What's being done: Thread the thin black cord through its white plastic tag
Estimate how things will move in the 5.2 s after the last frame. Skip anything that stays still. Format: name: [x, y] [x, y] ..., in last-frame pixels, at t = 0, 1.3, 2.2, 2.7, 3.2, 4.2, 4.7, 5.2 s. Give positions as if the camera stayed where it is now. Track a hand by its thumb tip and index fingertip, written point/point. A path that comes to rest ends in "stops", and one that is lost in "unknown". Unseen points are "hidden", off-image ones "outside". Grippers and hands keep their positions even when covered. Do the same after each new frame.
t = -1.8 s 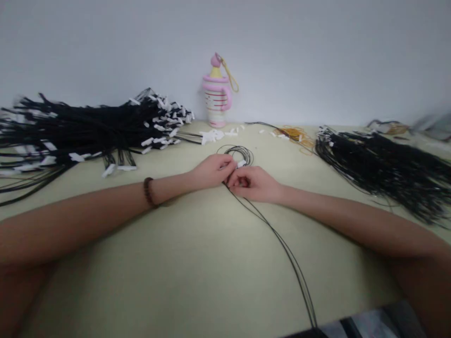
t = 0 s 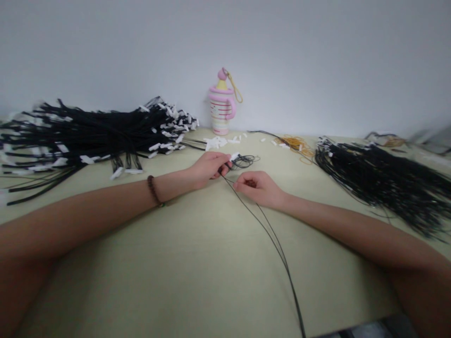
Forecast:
right hand: [235, 186]/[242, 194] [236, 182]/[237, 185] [312, 101]/[297, 106] [239, 178]/[246, 187] [240, 177]/[246, 187] [241, 177]/[245, 187] [244, 173]/[246, 183] [245, 172]/[246, 182]

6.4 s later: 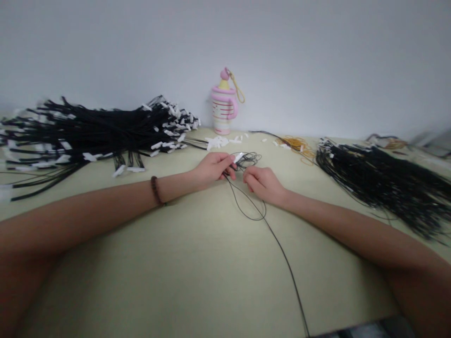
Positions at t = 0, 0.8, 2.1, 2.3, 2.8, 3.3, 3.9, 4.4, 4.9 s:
thin black cord bundle with white tags: [238, 159] [246, 167] [247, 164] [237, 162] [235, 155] [234, 155] [238, 158] stops
left hand: [237, 158]/[236, 168] [245, 169]/[243, 178] [248, 169]/[241, 176] [241, 165]/[236, 173] [236, 157]/[233, 164] [236, 157]/[232, 164] [238, 158]/[235, 167] stops
right hand: [247, 176]/[247, 184] [245, 179]/[243, 185] [255, 165]/[254, 154] [246, 180]/[241, 160] [266, 142]/[262, 145] [283, 138]/[280, 140] [248, 174]/[248, 180] stops

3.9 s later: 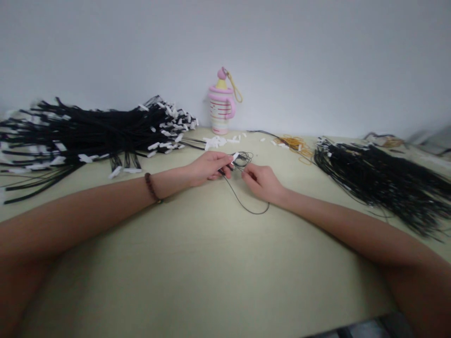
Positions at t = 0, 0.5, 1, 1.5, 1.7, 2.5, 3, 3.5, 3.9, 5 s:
thin black cord bundle with white tags: [235, 158] [236, 158] [237, 159] [242, 165] [242, 165] [245, 167] stops
left hand: [236, 159]/[233, 167] [235, 158]/[233, 167] [237, 160]/[234, 170] [241, 169]/[238, 178] [241, 168]/[238, 177] [244, 172]/[239, 181] stops

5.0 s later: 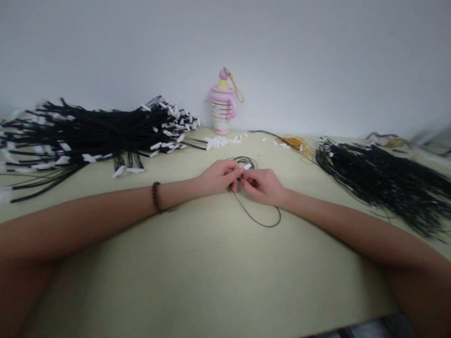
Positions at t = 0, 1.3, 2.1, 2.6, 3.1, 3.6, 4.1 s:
thin black cord bundle with white tags: [247, 167] [239, 160] [239, 159] [240, 160] [241, 161] [241, 162] [243, 165]
left hand: [246, 171]/[241, 181] [238, 157]/[235, 166] [237, 156]/[235, 166] [238, 158]/[235, 167] [238, 158]/[236, 167] [241, 160]/[237, 169] [242, 163]/[239, 171]

